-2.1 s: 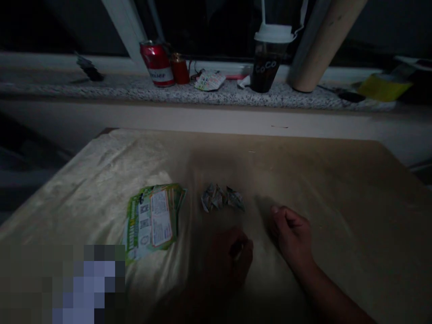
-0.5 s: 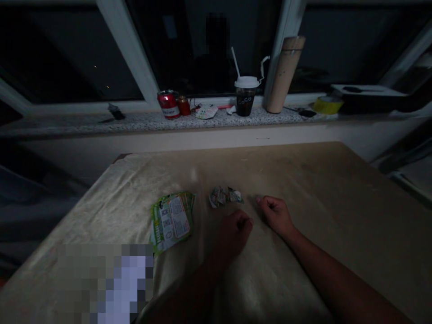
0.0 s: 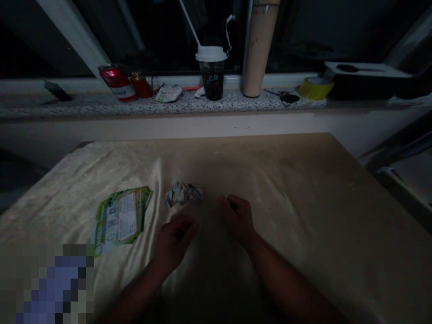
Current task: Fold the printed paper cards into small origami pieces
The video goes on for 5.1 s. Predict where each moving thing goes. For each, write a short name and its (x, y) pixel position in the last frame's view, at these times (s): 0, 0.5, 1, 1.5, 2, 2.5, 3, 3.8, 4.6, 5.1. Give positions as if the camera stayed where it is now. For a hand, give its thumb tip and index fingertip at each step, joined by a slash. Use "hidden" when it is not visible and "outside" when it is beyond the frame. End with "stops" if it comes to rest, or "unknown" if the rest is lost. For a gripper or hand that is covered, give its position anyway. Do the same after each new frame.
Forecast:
printed paper card with green back: (117, 221) (117, 221) (117, 221) (117, 221) (125, 216) (119, 216) (162, 222) (218, 243) (222, 250) (218, 262)
left hand: (196, 224)/(194, 231) (204, 223)/(201, 230) (211, 224)/(208, 232) (208, 216)/(209, 220) (135, 240)/(140, 222) (127, 234)/(132, 236) (168, 228)/(167, 231) (213, 230)/(212, 226) (213, 230)/(215, 227) (211, 238)/(212, 237)
right hand: (221, 198)/(230, 214) (221, 197)/(234, 213) (222, 201)/(235, 218) (220, 194)/(230, 209) (218, 188)/(220, 182) (227, 210)/(239, 226) (219, 225)/(222, 225) (217, 241)/(223, 221) (220, 242)/(227, 229) (222, 246)/(227, 238)

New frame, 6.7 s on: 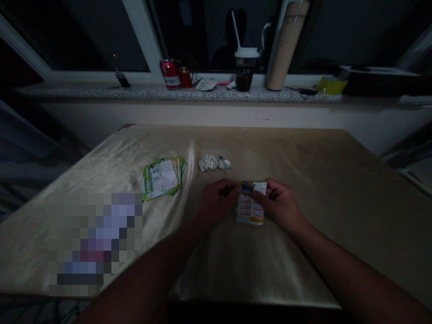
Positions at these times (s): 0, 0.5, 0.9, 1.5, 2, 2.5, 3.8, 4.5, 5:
printed paper card with green back: (251, 202) (248, 200) (248, 201) (247, 202) (247, 202) (247, 203) (243, 195) (246, 183) (245, 192)
left hand: (240, 190)/(239, 193) (239, 186)/(239, 190) (239, 187)/(238, 191) (236, 187)/(234, 192) (236, 188)/(234, 192) (237, 189)/(236, 193) (230, 180)/(229, 185) (234, 183)/(233, 186) (235, 183)/(233, 184)
right hand: (251, 193)/(254, 193) (253, 189)/(253, 192) (253, 189)/(252, 193) (256, 186)/(256, 192) (258, 186)/(257, 189) (259, 185)/(259, 187) (252, 193)/(253, 201) (253, 194)/(251, 193) (247, 195)/(245, 193)

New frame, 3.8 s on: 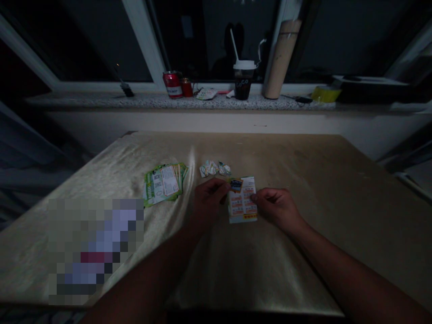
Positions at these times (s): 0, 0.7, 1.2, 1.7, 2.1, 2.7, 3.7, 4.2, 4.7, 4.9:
printed paper card with green back: (242, 200) (246, 188) (245, 197) (250, 203) (250, 204) (249, 204) (248, 205) (248, 205) (250, 210) (247, 206)
left hand: (230, 186)/(229, 190) (234, 188)/(233, 191) (235, 188)/(233, 189) (240, 194)/(239, 197) (241, 194)/(240, 196) (240, 193)/(239, 196) (239, 192)/(239, 195) (239, 192)/(238, 196) (243, 198)/(242, 202) (238, 193)/(238, 197)
right hand: (251, 198)/(253, 206) (253, 198)/(251, 198) (247, 200)/(245, 198) (252, 196)/(252, 196) (252, 196)/(251, 196) (252, 196)/(251, 196) (252, 197)/(249, 195) (251, 197)/(250, 196) (250, 199)/(252, 200) (254, 195)/(255, 197)

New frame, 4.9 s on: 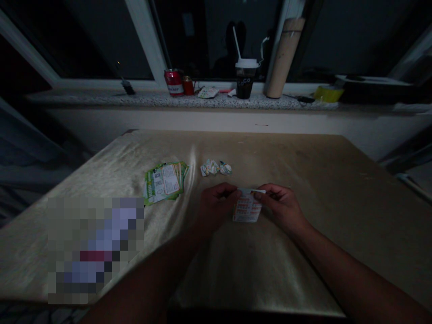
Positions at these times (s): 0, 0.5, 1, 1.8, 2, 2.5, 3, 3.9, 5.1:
printed paper card with green back: (248, 206) (246, 203) (244, 206) (236, 214) (236, 214) (235, 214) (236, 214) (236, 214) (245, 200)
left hand: (240, 193)/(239, 197) (237, 190)/(237, 194) (235, 188)/(235, 192) (230, 195)/(232, 200) (230, 195)/(231, 199) (230, 195)/(230, 198) (230, 196)/(229, 199) (230, 196)/(229, 199) (235, 187)/(236, 191)
right hand: (255, 195)/(256, 197) (256, 193)/(257, 195) (257, 191)/(256, 196) (250, 199)/(247, 200) (248, 199)/(246, 200) (245, 200)/(244, 202) (247, 201)/(245, 202) (247, 224)/(243, 202) (251, 199)/(245, 201)

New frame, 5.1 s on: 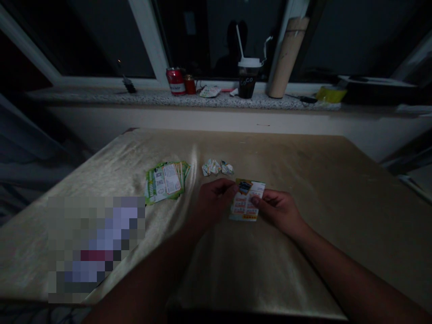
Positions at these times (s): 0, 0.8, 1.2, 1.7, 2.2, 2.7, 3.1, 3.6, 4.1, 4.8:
printed paper card with green back: (247, 201) (251, 205) (251, 206) (252, 207) (252, 208) (250, 205) (250, 202) (250, 207) (248, 208) (240, 214)
left hand: (237, 188)/(237, 191) (238, 192)/(241, 195) (240, 194)/(242, 196) (244, 196)/(244, 198) (243, 196)/(244, 200) (242, 196)/(244, 199) (242, 195)/(244, 196) (240, 192)/(241, 193) (239, 193)/(241, 194) (233, 199)/(233, 202)
right hand: (253, 200)/(246, 201) (257, 195)/(258, 201) (257, 195)/(257, 199) (259, 199)/(256, 199) (258, 200)/(257, 200) (257, 195)/(261, 199) (258, 192)/(261, 195) (259, 194)/(259, 193) (258, 191)/(255, 196) (249, 199)/(248, 201)

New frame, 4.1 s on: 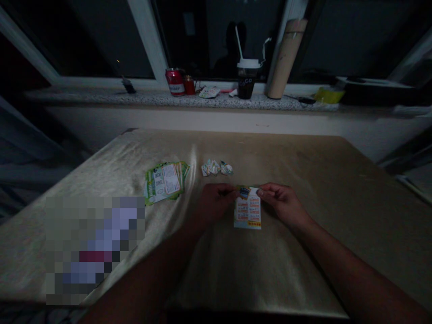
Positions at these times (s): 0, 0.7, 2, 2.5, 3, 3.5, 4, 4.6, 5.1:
printed paper card with green back: (248, 208) (240, 214) (239, 214) (239, 215) (250, 206) (254, 203) (253, 204) (254, 200) (256, 199)
left hand: (239, 193)/(241, 194) (233, 199)/(233, 202) (233, 198)/(230, 202) (232, 198)/(231, 202) (237, 193)/(237, 198) (244, 208)/(243, 214) stops
right hand: (258, 191)/(254, 196) (249, 199)/(247, 201) (251, 223)/(246, 201) (254, 244)/(247, 201) (253, 203)/(258, 180) (256, 199)/(263, 180) (256, 200)/(262, 180) (251, 205)/(257, 184) (250, 204)/(258, 187)

